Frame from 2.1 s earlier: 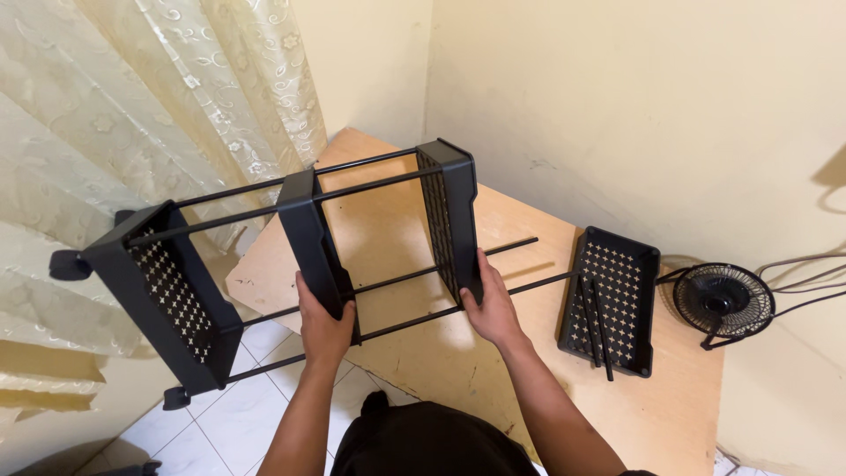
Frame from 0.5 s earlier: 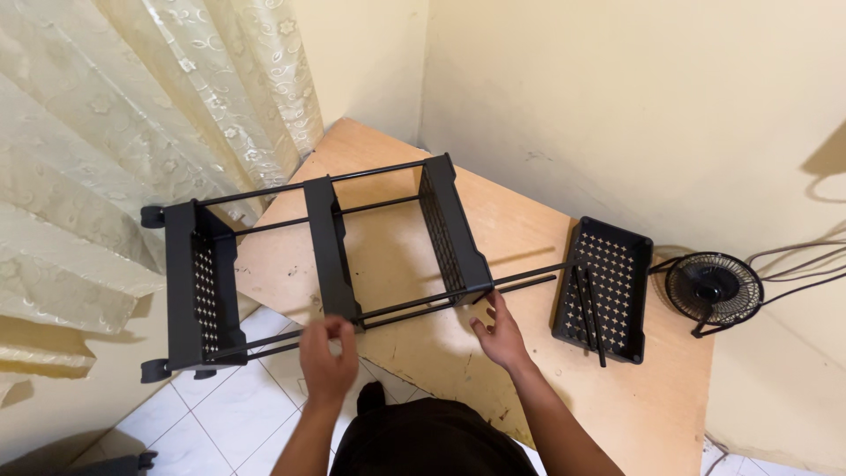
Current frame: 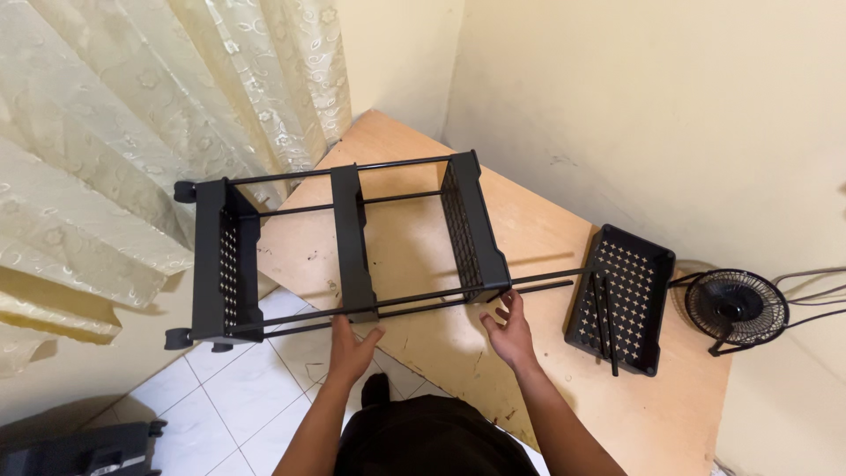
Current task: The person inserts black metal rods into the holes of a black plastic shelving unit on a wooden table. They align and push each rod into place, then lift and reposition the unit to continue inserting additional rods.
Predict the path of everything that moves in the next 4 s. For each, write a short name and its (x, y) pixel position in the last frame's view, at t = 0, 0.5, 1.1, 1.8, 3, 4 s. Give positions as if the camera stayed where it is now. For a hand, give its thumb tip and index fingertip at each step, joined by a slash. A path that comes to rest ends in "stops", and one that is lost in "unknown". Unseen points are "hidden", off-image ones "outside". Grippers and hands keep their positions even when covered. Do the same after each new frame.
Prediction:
black plastic shelving unit: (352, 247) (349, 251) (344, 247) (341, 255) (340, 217) (338, 209)
black metal rod: (539, 287) (544, 301) (552, 293) hidden (583, 276) (581, 284)
left hand: (380, 328)/(349, 304) (368, 326)/(350, 311) (359, 305)/(343, 296) (338, 272)/(317, 243) (389, 194)/(356, 157) (475, 239)/(479, 208)
right hand: (482, 313)/(510, 289) (484, 323)/(511, 296) (487, 307)/(506, 274) (501, 287)/(524, 251) (504, 222)/(520, 186) (593, 282)/(589, 292)

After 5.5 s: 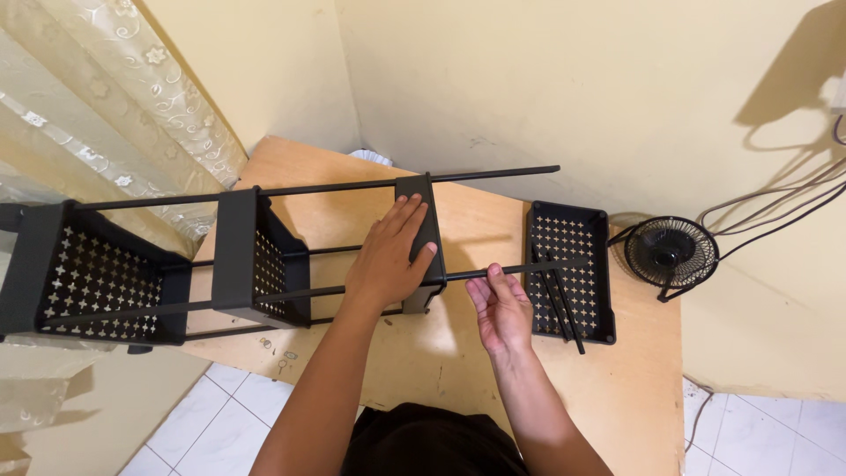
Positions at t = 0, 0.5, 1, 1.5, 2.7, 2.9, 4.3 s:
right hand: (496, 270)/(495, 273) (495, 274)/(491, 271) (490, 270)/(484, 271) (479, 272)/(477, 274) (482, 277)/(482, 270) (483, 277)/(483, 271) (490, 276)/(488, 273)

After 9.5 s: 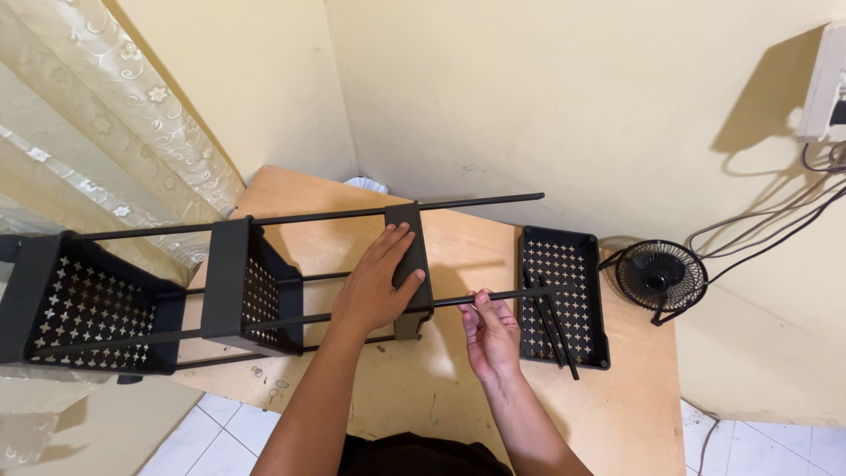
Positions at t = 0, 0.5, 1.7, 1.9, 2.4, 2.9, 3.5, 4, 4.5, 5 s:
right hand: (483, 296)/(482, 294) (484, 295)/(482, 287) (481, 294)/(479, 292) (474, 290)/(475, 300) (475, 296)/(476, 296) (462, 310)/(457, 311) (470, 294)/(460, 287) (469, 302)/(470, 306) (471, 305)/(472, 301) (470, 300)/(470, 313)

